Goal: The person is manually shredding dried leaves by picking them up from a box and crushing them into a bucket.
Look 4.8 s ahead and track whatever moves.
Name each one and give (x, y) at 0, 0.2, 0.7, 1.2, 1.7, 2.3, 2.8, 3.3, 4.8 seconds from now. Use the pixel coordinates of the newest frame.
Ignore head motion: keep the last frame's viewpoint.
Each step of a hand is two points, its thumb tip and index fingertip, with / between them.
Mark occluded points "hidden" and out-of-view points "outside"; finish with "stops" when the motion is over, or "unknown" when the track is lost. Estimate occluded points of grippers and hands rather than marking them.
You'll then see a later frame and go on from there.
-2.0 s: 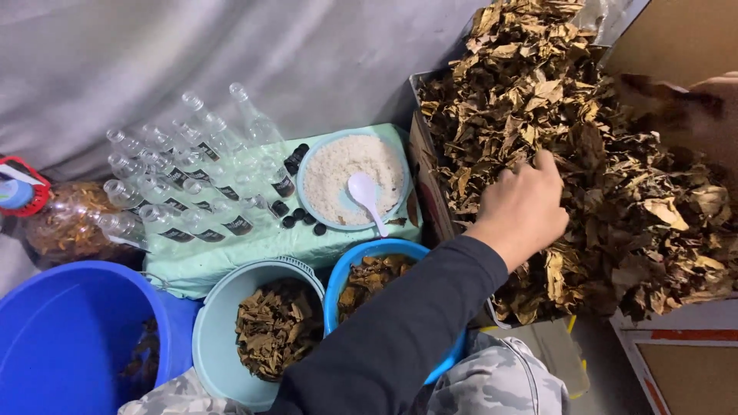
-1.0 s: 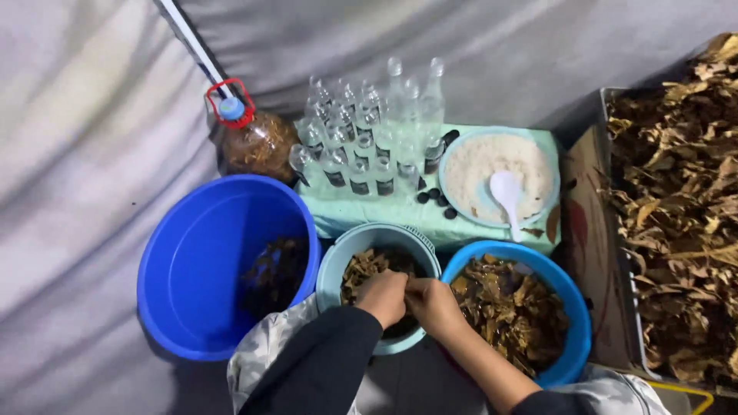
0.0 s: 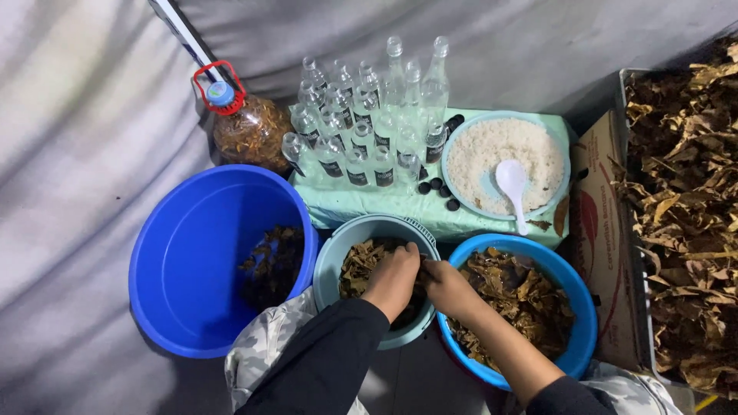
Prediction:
left hand: (400, 269)/(406, 247) (401, 270)/(409, 248) (398, 271)/(402, 251) (401, 277)/(404, 276) (399, 276)/(411, 249) (417, 279)/(425, 259) (411, 260)/(412, 264) (419, 269)/(416, 267) (421, 268)/(421, 275)
right hand: (424, 273)/(415, 278) (427, 265)/(423, 264) (410, 282)/(409, 294) (416, 279)/(416, 272) (414, 275)/(411, 273) (428, 291)/(434, 297) (434, 267)/(421, 244) (421, 279)/(418, 268) (424, 261)/(425, 278)

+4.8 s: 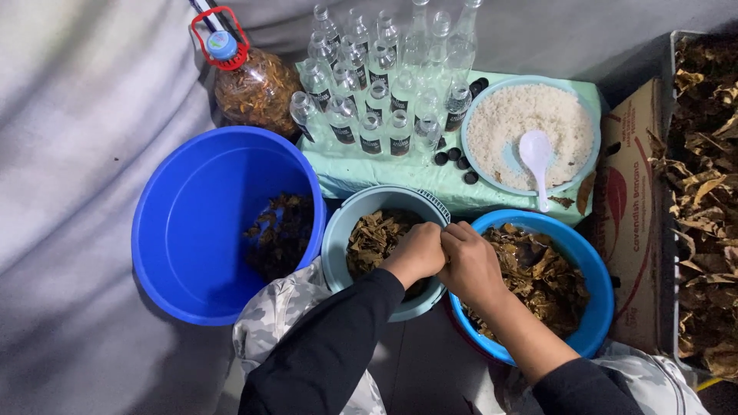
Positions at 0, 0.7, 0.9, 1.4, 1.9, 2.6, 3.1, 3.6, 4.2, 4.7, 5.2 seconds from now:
left hand: (436, 245)/(436, 253) (446, 225)/(445, 233) (438, 236)/(439, 231) (433, 245)/(436, 254) (434, 242)/(441, 211) (437, 243)/(431, 260) (436, 230)/(431, 238) (436, 237)/(435, 245) (440, 243)/(433, 246) (430, 245)/(435, 207) (428, 236)/(424, 252)
right hand: (443, 239)/(443, 256) (440, 243)/(437, 208) (446, 250)/(441, 240) (445, 252)/(441, 258) (453, 238)/(432, 215) (449, 246)/(447, 258) (448, 243)/(443, 212) (439, 250)/(445, 253) (447, 247)/(448, 254) (445, 251)/(438, 218) (440, 244)/(448, 254)

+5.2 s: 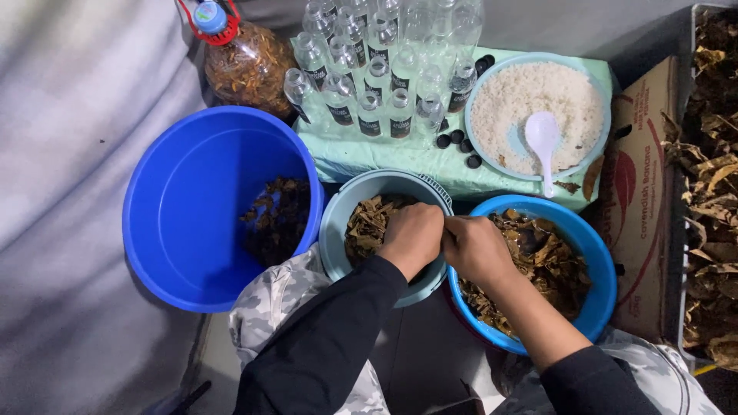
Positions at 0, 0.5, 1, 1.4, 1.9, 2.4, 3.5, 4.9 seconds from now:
handful of dried brown leaves: (447, 235) (445, 230) (443, 232) (440, 235) (433, 214) (446, 231) stops
left hand: (430, 222)/(426, 237) (428, 222)/(425, 235) (427, 219)/(426, 230) (426, 220)/(420, 237) (417, 203)/(415, 216) (425, 221)/(422, 236) (436, 216)/(431, 212) (427, 212)/(420, 230)
right hand: (442, 230)/(450, 240) (443, 231)/(440, 235) (438, 226)/(445, 230) (437, 226)/(450, 242) (436, 214)/(428, 202) (444, 229)/(439, 232) (440, 222)/(430, 213) (445, 223)/(438, 224)

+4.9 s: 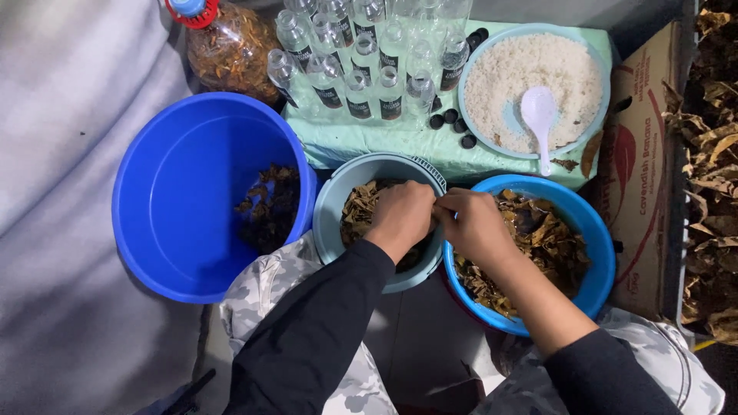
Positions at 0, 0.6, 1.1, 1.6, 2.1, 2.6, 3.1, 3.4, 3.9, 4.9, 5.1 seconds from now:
handful of dried brown leaves: (442, 214) (444, 211) (452, 208) (452, 207) (437, 202) (451, 214) (457, 202) (453, 203) (457, 208) (444, 203) (428, 196)
left hand: (422, 198)/(414, 217) (421, 207)/(425, 199) (429, 197)/(435, 182) (433, 195)/(439, 181) (422, 192)/(419, 165) (429, 203)/(423, 225) (430, 197)/(443, 179) (428, 207)/(456, 182) (433, 208)/(439, 180) (422, 198)/(432, 192) (405, 185)/(418, 173)
right hand: (439, 209)/(433, 210) (441, 210)/(434, 207) (436, 201)/(437, 217) (437, 196)/(442, 229) (441, 188)/(430, 195) (444, 214)/(438, 217) (440, 200)/(442, 207) (439, 203)/(440, 223) (453, 207)/(456, 224) (436, 201)/(430, 203) (420, 194)/(417, 193)

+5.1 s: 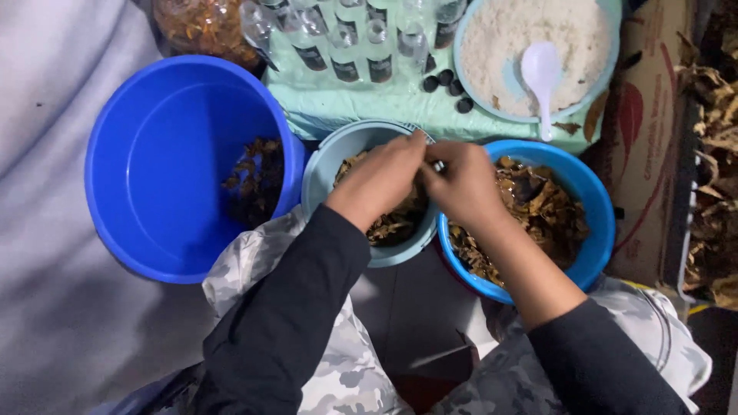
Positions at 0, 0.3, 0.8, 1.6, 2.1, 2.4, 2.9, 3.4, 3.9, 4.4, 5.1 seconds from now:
handful of dried brown leaves: (429, 168) (394, 172) (425, 180) hidden hidden hidden hidden hidden hidden hidden hidden
left hand: (405, 156)/(418, 143) (378, 168)/(380, 150) (404, 173)/(421, 165) outside outside outside outside outside outside outside outside
right hand: (420, 167)/(417, 166) (398, 168)/(391, 152) (421, 178)/(413, 183) outside outside outside outside outside outside outside outside

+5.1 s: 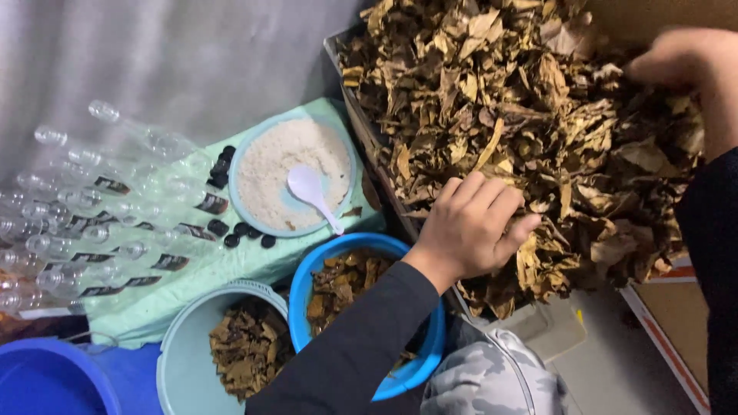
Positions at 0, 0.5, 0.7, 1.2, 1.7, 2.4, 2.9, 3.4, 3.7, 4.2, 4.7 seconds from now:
long reddish-brown dried leaf: hidden (641, 33) (640, 25) outside (626, 52) hidden hidden hidden hidden hidden hidden
small bunch of dried leaf pieces: hidden hidden hidden hidden hidden hidden hidden (490, 168) (479, 178) (495, 140) (460, 170)
left hand: (534, 213)/(512, 207) (491, 194)/(499, 187) (489, 199)/(498, 190) (491, 193)/(492, 186) (496, 203)/(493, 181) (457, 199)/(456, 195) (451, 179)/(453, 174) (492, 192)/(452, 149) (453, 174)/(455, 154) (470, 155)/(476, 133) (446, 179)/(436, 188)
right hand: (639, 75)/(663, 85) (687, 30)/(683, 1) (677, 43)/(703, 23) outside (711, 54)/outside (575, 112)/(567, 93) (599, 46)/(587, 24) (572, 72)/(548, 66) (506, 183)/(487, 166) (507, 144)/(516, 136) (538, 164)/(568, 167)

